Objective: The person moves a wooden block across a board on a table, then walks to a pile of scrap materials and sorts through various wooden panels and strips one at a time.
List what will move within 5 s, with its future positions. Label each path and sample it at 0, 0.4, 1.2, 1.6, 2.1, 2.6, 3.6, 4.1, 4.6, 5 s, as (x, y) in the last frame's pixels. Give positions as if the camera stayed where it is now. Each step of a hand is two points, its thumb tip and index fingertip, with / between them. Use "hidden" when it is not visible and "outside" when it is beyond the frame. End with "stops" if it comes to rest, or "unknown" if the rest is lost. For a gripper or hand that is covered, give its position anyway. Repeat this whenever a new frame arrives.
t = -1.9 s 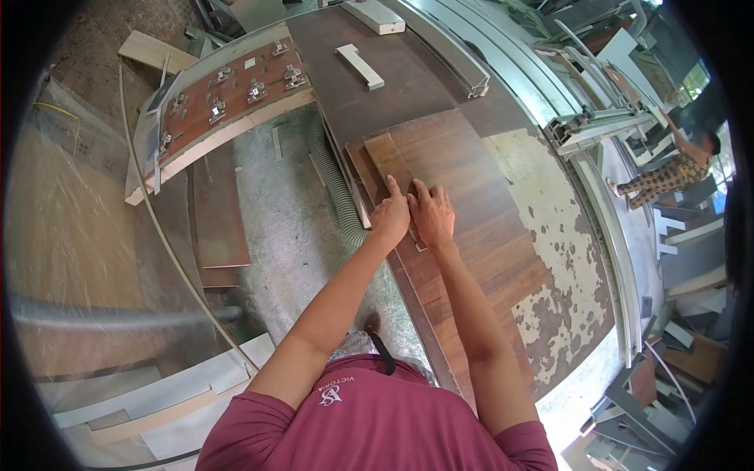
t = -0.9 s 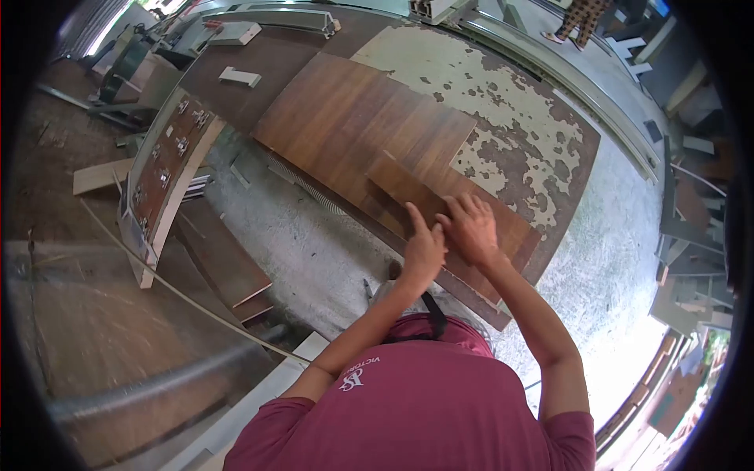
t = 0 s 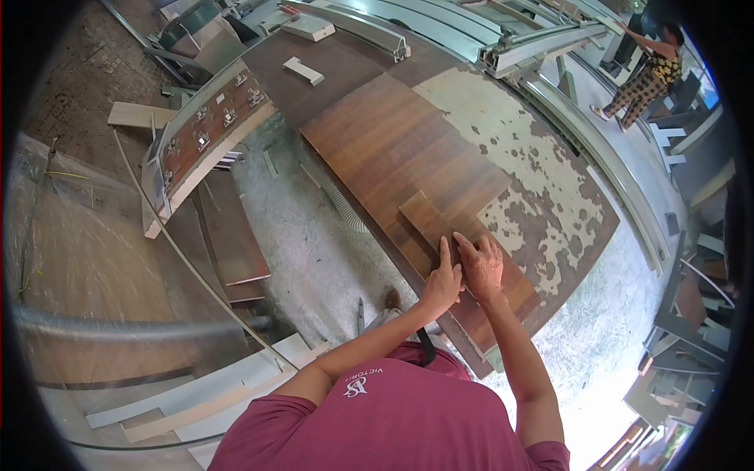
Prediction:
narrow brown wooden block: (441, 233) (390, 179) (342, 125) (366, 139) (477, 255) (496, 277) (358, 127) (377, 150) (503, 269) (480, 229)
left hand: (461, 266)/(440, 237) (411, 205)/(394, 186) (356, 134)/(345, 126) (363, 144)/(350, 134) (481, 279)/(456, 257) (489, 299)/(471, 275) (366, 138)/(351, 129) (388, 163)/(367, 152) (516, 302)/(494, 277) (492, 252)/(470, 233)
right hand: (464, 255)/(459, 236) (418, 194)/(411, 178) (358, 128)/(358, 117) (374, 161)/(381, 143) (491, 304)/(501, 279) (503, 323)/(520, 294) (374, 154)/(382, 133) (393, 184)/(402, 158) (517, 318)/(527, 292) (496, 274)/(501, 248)

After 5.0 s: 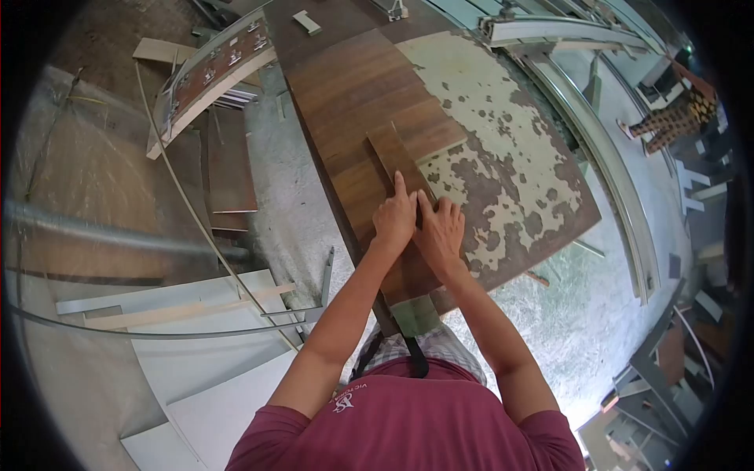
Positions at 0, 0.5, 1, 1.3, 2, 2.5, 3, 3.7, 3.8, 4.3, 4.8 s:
narrow brown wooden block: (403, 168) (352, 81) (342, 65) (344, 73) (367, 133) (380, 174) (401, 240) (419, 224) (418, 218) (406, 185) (374, 126)
left hand: (416, 196)/(395, 172) (361, 94)/(349, 85) (349, 74)/(339, 68) (349, 84)/(340, 78) (376, 147)/(360, 134) (392, 192)/(374, 176) (418, 269)/(396, 249) (430, 251)/(410, 228) (430, 244)/(411, 221) (416, 204)/(395, 184) (385, 145)/(368, 132)
right hand: (414, 220)/(423, 192) (362, 112)/(367, 97) (351, 90)/(356, 78) (355, 98)/(359, 87) (381, 164)/(386, 150) (396, 214)/(401, 188) (421, 294)/(429, 262) (431, 278)/(440, 247) (430, 270)/(440, 240) (417, 230)/(426, 202) (390, 169)/(392, 141)

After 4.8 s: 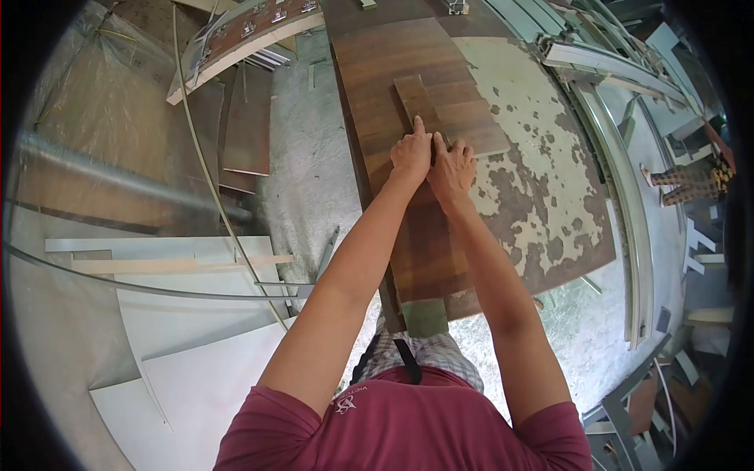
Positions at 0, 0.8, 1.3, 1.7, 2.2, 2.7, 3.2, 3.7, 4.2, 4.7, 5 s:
narrow brown wooden block: (423, 114) (399, 46) (402, 53) (421, 103) (452, 204) (452, 173) (431, 100) (409, 47) (407, 51) (427, 121) (446, 203)
left hand: (431, 136)/(415, 118) (403, 53)/(394, 50) (406, 59)/(398, 52) (430, 120)/(419, 105) (466, 247)/(453, 219) (465, 208)/(455, 182) (441, 120)/(429, 104) (414, 55)/(406, 49) (411, 59)/(403, 52) (433, 144)/(423, 126) (454, 245)/(447, 216)
right hand: (430, 162)/(439, 133) (404, 68)/(410, 57) (411, 75)/(416, 66) (436, 138)/(441, 121) (467, 270)/(481, 242) (463, 233)/(477, 206) (444, 137)/(450, 118) (417, 68)/(422, 57) (415, 71)/(420, 61) (437, 166)/(446, 138) (458, 267)/(471, 237)

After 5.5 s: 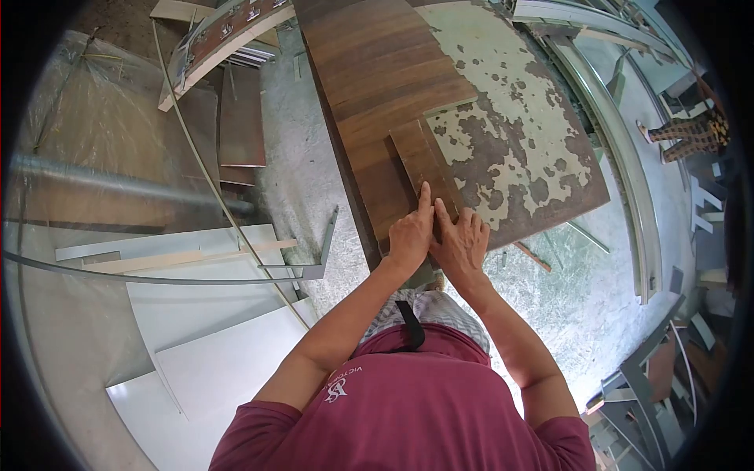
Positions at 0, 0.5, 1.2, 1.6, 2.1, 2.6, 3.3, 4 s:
narrow brown wooden block: (430, 174) (410, 152) (419, 156) (419, 156) hidden hidden hidden hidden
left hand: (433, 214)/(421, 185) (400, 202)/(395, 175) (334, 294)/(329, 271) (293, 339)/(289, 337) (405, 357)/(399, 354) (488, 463)/(486, 458) (539, 462)/(538, 459) outside
right hand: (433, 235)/(441, 202) (407, 202)/(414, 169) (403, 275)/(418, 255) (391, 341)/(410, 329) (416, 461)/(417, 458) (366, 461)/(363, 458) outside unknown

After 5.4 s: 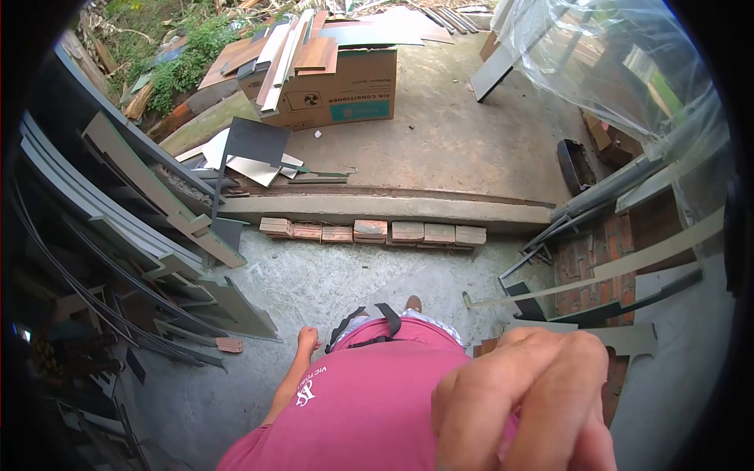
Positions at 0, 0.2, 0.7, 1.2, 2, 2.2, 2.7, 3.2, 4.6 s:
small wood-grain panel: (315, 53) (315, 53) (315, 53) (315, 53) (315, 53) (315, 53) (315, 53) (313, 54) (339, 31)
reddish-brown panel with white sticker: (330, 66) (330, 66) (330, 66) (330, 66) (330, 66) (330, 66) (330, 66) (329, 60) (324, 27)
left hand: (315, 328)/(314, 328) (313, 318)/(312, 317) (312, 338)/(311, 338) (328, 274)/(324, 276) (283, 140)/(271, 145) (300, 95)/(290, 101) (300, 61)/(301, 77) (295, 61)/(302, 73) (324, 28)/(325, 41)
right hand: outside outside/(405, 470) (363, 328)/(329, 318) (478, 313)/(482, 318) (453, 216)/(452, 219) (447, 216)/(447, 219) (369, 56)/(371, 59) (320, 37)/(326, 35) (341, 19)/(345, 20)

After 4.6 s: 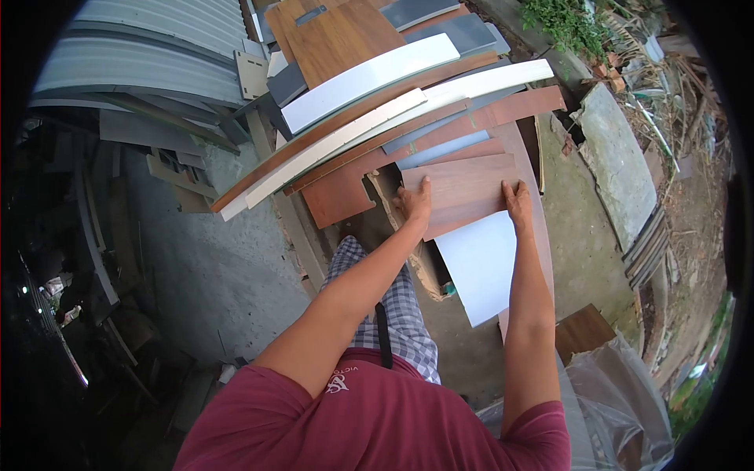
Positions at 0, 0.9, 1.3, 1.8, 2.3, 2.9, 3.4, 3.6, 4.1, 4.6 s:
small wood-grain panel: (462, 192) (483, 252) (474, 257) (478, 261) stops
reddish-brown panel with white sticker: (465, 152) (450, 196) stops
cream-white wooden strip: (336, 139) (336, 139) (336, 139) (320, 153) (323, 193) (364, 249) (393, 258) (404, 250) (443, 231) (440, 239)
brown strip with green edge: (377, 141) (377, 141) (377, 141) (377, 141) (377, 141) (377, 141) (377, 141) (377, 141) (394, 170) (412, 197)
left hand: (428, 179)/(402, 191) (457, 258)/(425, 251) (335, 216)/(306, 191) (249, 202)/(248, 192) (273, 276)/(264, 261) (296, 304)/(290, 285) (338, 298)/(332, 281) (340, 287)/(333, 257) (299, 220)/(287, 196) (321, 282)/(311, 272)
right hand: (502, 182)/(517, 179) (516, 243)/(525, 250) (478, 243)/(500, 238) (376, 285)/(395, 275) (316, 264)/(318, 261) (312, 283)/(320, 276) (360, 273)/(360, 270) (375, 264)/(375, 260) (418, 247)/(425, 241) (347, 253)/(348, 245)

